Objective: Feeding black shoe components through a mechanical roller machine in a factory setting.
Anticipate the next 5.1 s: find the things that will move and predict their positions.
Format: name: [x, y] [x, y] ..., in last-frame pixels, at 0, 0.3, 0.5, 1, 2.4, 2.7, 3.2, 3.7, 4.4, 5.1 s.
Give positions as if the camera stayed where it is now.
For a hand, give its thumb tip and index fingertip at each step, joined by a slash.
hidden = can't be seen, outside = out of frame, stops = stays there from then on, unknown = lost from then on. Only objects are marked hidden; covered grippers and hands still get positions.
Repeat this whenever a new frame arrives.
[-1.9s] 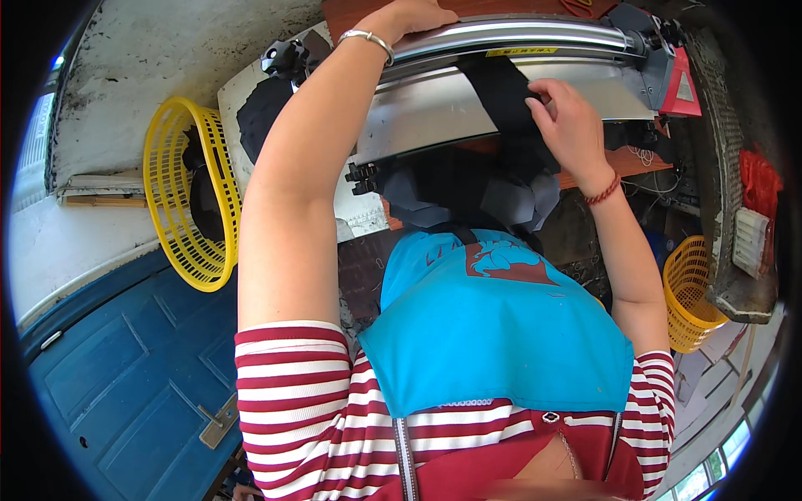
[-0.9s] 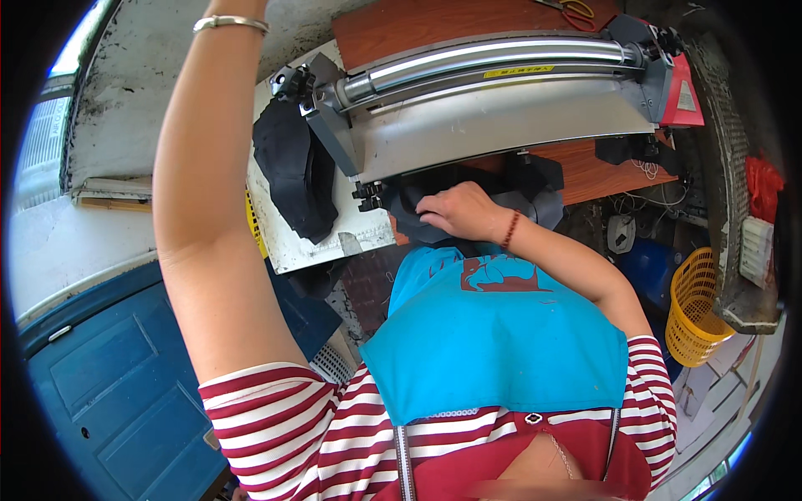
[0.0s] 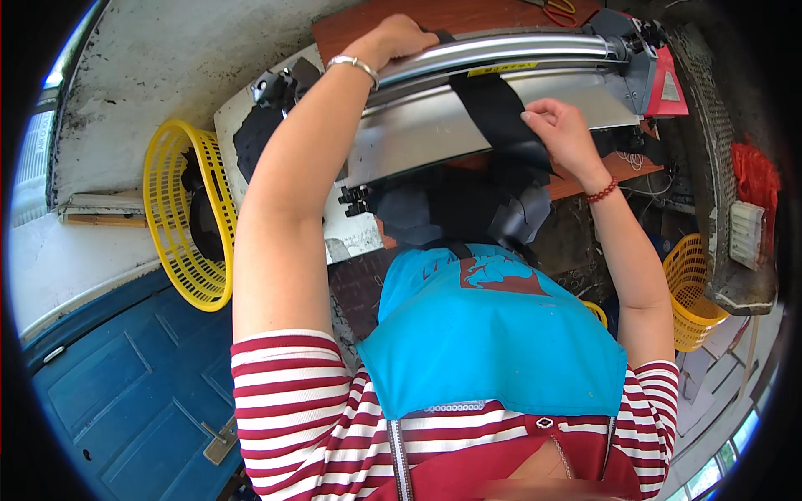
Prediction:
black shoe panel: [504, 123] [498, 101] [490, 86] [319, 32] hidden hidden hidden hidden hidden hidden
black shoe panel: hidden hidden hidden [442, 189] [421, 26] [339, 29] hidden hidden hidden hidden
black shoe panel: hidden hidden hidden hidden [431, 202] [481, 152] [487, 121] [478, 86] [312, 13] hidden
black shoe panel: hidden hidden hidden hidden hidden hidden hidden hidden [475, 138] [464, 106]
left hand: [436, 45]/[422, 52] outside outside outside outside outside [433, 43]/[413, 54] outside [414, 23]/[400, 20] outside
right hand: [521, 115]/[521, 117] [463, 199]/[466, 187] [424, 204]/[427, 190] [467, 187]/[463, 169] [448, 201]/[449, 193] [498, 138]/[495, 127] [492, 108]/[497, 104] [439, 198]/[444, 188] [479, 117]/[478, 112] [444, 214]/[444, 197]

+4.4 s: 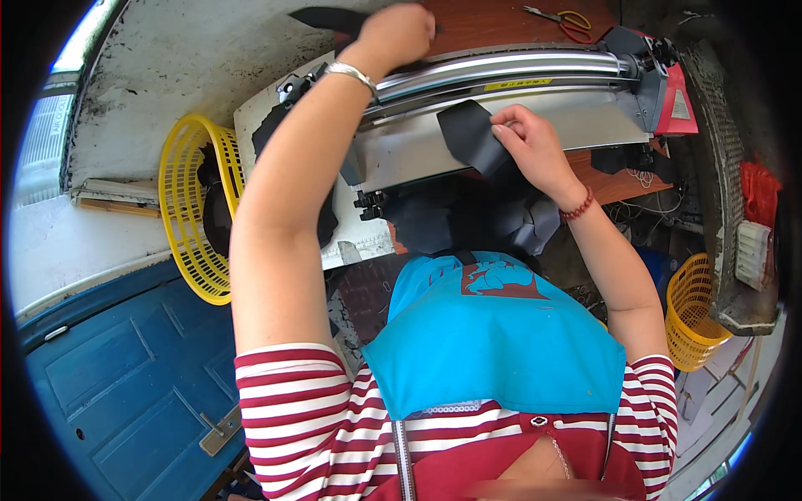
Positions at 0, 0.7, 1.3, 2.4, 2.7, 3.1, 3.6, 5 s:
black shoe panel: [489, 150] [480, 118] [399, 37] hidden hidden hidden hidden hidden
black shoe panel: hidden hidden [443, 215] [473, 106] [445, 45] [443, 48] hidden hidden
black shoe panel: hidden hidden hidden hidden [430, 226] [493, 159] [492, 122] [398, 19]
left hand: [435, 36]/[422, 33] outside outside outside outside [429, 56]/[428, 61] [426, 28]/[415, 34] outside
right hand: [494, 130]/[493, 125] [456, 222]/[456, 206] [459, 204]/[462, 194] [443, 216]/[445, 204] [440, 220]/[440, 212] [501, 143]/[504, 133] [494, 165]/[498, 158] [473, 194]/[477, 193]

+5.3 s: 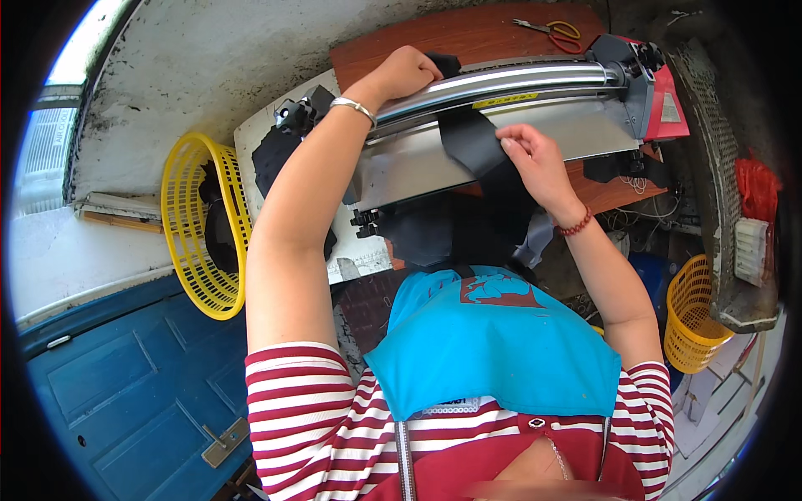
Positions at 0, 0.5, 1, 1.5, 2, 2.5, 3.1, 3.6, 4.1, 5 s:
black shoe panel: [491, 165] [492, 139] [454, 64] [229, 73] [283, 188] [284, 178] hidden hidden hidden hidden
black shoe panel: hidden hidden hidden [429, 239] [431, 238] [453, 230] [488, 159] [483, 132] [440, 51] hidden
black shoe panel: hidden hidden hidden hidden hidden hidden hidden hidden [455, 212] [492, 130]
left hand: [425, 73]/[430, 77] [432, 45]/[425, 44] outside [202, 85]/[192, 65] [286, 252]/[283, 238] [335, 251]/[332, 249] [458, 69]/[439, 84] outside outside outside
right hand: [502, 140]/[495, 133] [526, 151]/[527, 142] [446, 241]/[445, 219] [451, 233]/[452, 223] [449, 232]/[451, 226] [468, 228]/[471, 218] [497, 137]/[501, 130] [450, 232]/[449, 218] [477, 211]/[474, 201] [448, 235]/[447, 224]

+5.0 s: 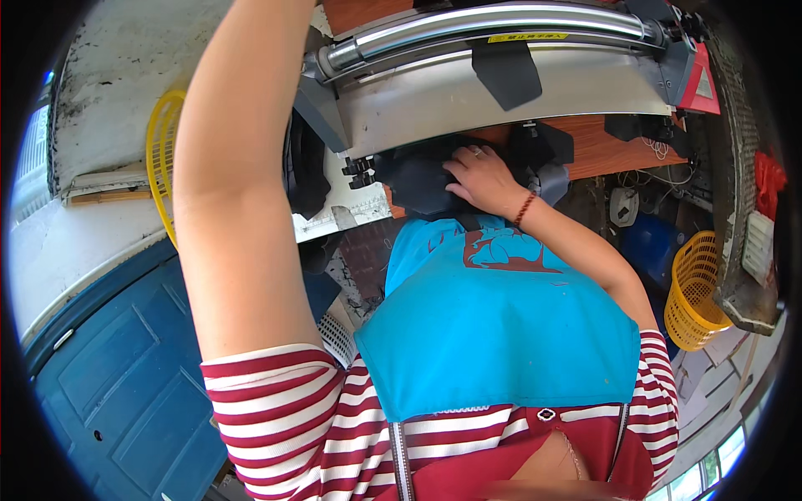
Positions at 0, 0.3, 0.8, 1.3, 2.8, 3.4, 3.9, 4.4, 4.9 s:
black shoe panel: [505, 69] outside hidden hidden hidden hidden hidden hidden hidden
black shoe panel: hidden [433, 197] [496, 105] [514, 81] hidden hidden hidden hidden hidden
black shoe panel: hidden hidden hidden hidden [494, 83] outside hidden hidden hidden
black shoe panel: hidden hidden hidden hidden hidden [453, 168] [495, 101] [480, 70] outside
right hand: [452, 183]/[451, 171] [449, 195]/[450, 184] [504, 82]/[504, 77] [468, 176]/[468, 163] [463, 176]/[465, 166] [472, 165]/[475, 153] [495, 77]/[503, 70] [437, 181]/[437, 165] [445, 177]/[447, 165]

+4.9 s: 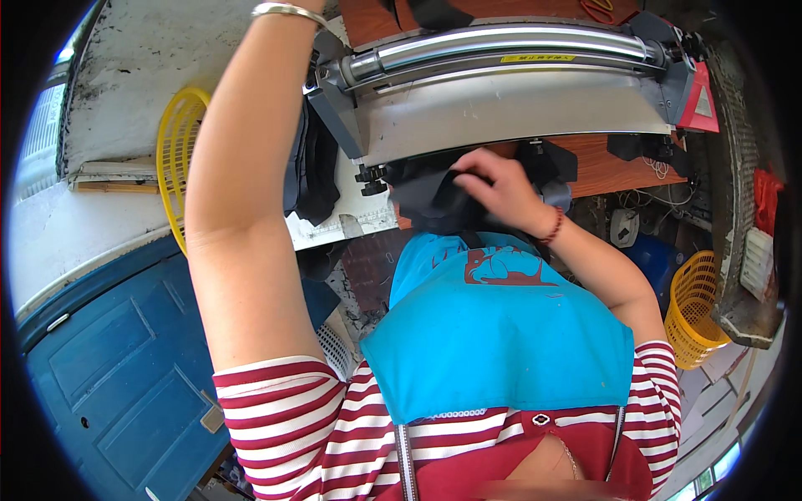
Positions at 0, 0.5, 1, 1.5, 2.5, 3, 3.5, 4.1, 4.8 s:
black shoe panel: [445, 188] [510, 112] [507, 123] [514, 103] hidden hidden hidden outside [540, 7]
black shoe panel: hidden hidden hidden hidden [510, 118] [516, 91] [482, 5] outside [256, 95]
left hand: outside [466, 24]/[447, 35] [469, 28]/[446, 38] outside [453, 28]/[445, 32] [450, 20]/[449, 18] [459, 19]/[464, 12] outside [232, 168]/[235, 149]
right hand: [457, 186]/[459, 175] [520, 87]/[521, 82] [515, 96]/[507, 86] [472, 188]/[469, 170] [519, 100]/[518, 91] [518, 152]/[520, 143] [515, 175]/[517, 167] outside [524, 8]/outside

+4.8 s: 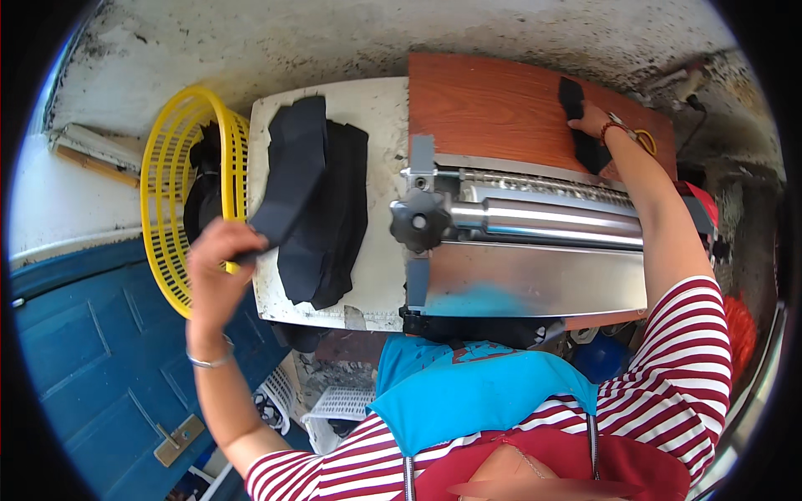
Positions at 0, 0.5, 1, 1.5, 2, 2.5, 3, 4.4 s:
black shoe panel: [581, 125] [572, 125] [532, 103] [482, 73] [217, 283] [297, 261] [318, 268] [318, 268]
black shoe panel: [291, 175] [296, 226] [300, 235] [269, 244] [269, 244] hidden hidden hidden
left hand: [247, 264]/[256, 245] [293, 319]/[299, 305] [319, 312]/[319, 295] [351, 225]/[362, 211] [291, 118]/[294, 67] [304, 233]/[289, 199] [317, 230]/[306, 204] [566, 250]/[572, 214]
right hand: [567, 124]/[579, 102] [560, 118]/[568, 112] [522, 99]/[521, 78] [483, 31]/[476, 10] [329, 198]/[298, 180] [536, 324]/[535, 326] [533, 343]/[533, 339] [564, 313]/[568, 294]

